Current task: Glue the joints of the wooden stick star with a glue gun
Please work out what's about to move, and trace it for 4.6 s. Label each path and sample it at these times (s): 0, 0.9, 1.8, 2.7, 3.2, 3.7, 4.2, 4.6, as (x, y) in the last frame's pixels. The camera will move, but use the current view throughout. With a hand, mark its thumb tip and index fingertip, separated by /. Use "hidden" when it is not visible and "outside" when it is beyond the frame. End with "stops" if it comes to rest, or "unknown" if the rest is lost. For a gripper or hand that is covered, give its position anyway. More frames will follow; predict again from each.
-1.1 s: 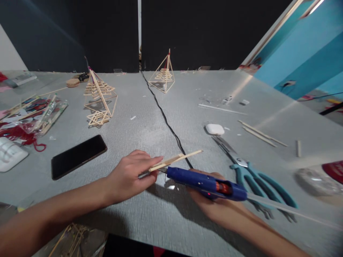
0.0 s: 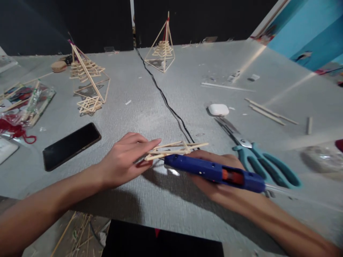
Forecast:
blue hot glue gun: (214, 173) (208, 187) (202, 190) (198, 191) (221, 175) (232, 152) (242, 130) (226, 131)
large wooden stick star: (175, 150) (167, 137) (168, 139) (168, 140) (157, 138) (160, 144) (162, 145) (169, 157)
left hand: (153, 158)/(165, 143) (153, 154)/(160, 151) (153, 155)/(162, 147) (151, 155)/(163, 140) (155, 148)/(155, 143) (154, 147)/(157, 138) (155, 148)/(159, 138) (164, 161)/(166, 149)
right hand: (187, 168)/(180, 168) (193, 170)/(182, 165) (190, 169)/(183, 168) (190, 166)/(183, 165) (204, 162)/(197, 154) unknown

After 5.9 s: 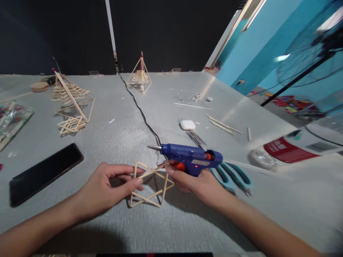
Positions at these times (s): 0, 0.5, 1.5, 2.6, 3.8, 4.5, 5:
blue hot glue gun: (191, 157) (198, 145) (199, 146) (196, 141) (190, 150) (166, 154) (163, 157)
large wooden stick star: (151, 185) (153, 176) (154, 176) (141, 171) (141, 173) (119, 169) (114, 174)
left hand: (145, 181)/(145, 175) (138, 165)/(138, 165) (139, 165)/(141, 164) (126, 188)/(148, 165) (140, 203)/(153, 170) (118, 189)/(121, 145) (114, 182)/(111, 159)
right hand: (161, 168)/(163, 172) (172, 153)/(170, 162) (173, 154)/(190, 175) (174, 145)/(174, 142) (170, 155)/(178, 142) (170, 154)/(174, 140) (166, 148)/(170, 137)

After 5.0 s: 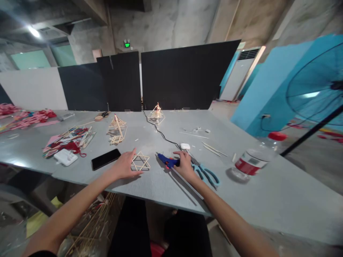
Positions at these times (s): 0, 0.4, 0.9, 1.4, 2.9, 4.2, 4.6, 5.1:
stack of small wooden stick stars: (115, 139) (115, 140) (114, 142) (139, 151) (144, 172) (150, 166) (146, 169) (145, 170)
left hand: (140, 166)/(140, 155) (126, 146)/(125, 140) (122, 135)/(120, 133) (138, 145)/(143, 146) (135, 164)/(138, 155) (134, 152)/(137, 149) stops
right hand: (171, 157)/(174, 151) (172, 156)/(176, 150) (175, 154)/(178, 149) (134, 156)/(141, 142) (146, 162)/(144, 151) (150, 157)/(146, 150) (146, 159)/(144, 153) (144, 159)/(144, 154)

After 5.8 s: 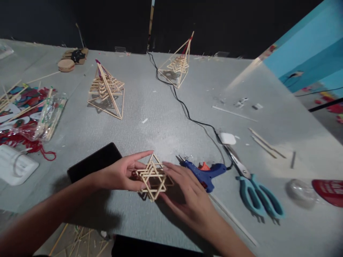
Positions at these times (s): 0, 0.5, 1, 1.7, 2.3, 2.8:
left hand: (145, 188)/(153, 152) (144, 185)/(154, 162) (140, 184)/(147, 166) (142, 183)/(149, 165) stops
right hand: (163, 191)/(163, 171) (169, 184)/(166, 170) (167, 186)/(163, 167) (172, 182)/(164, 159) stops

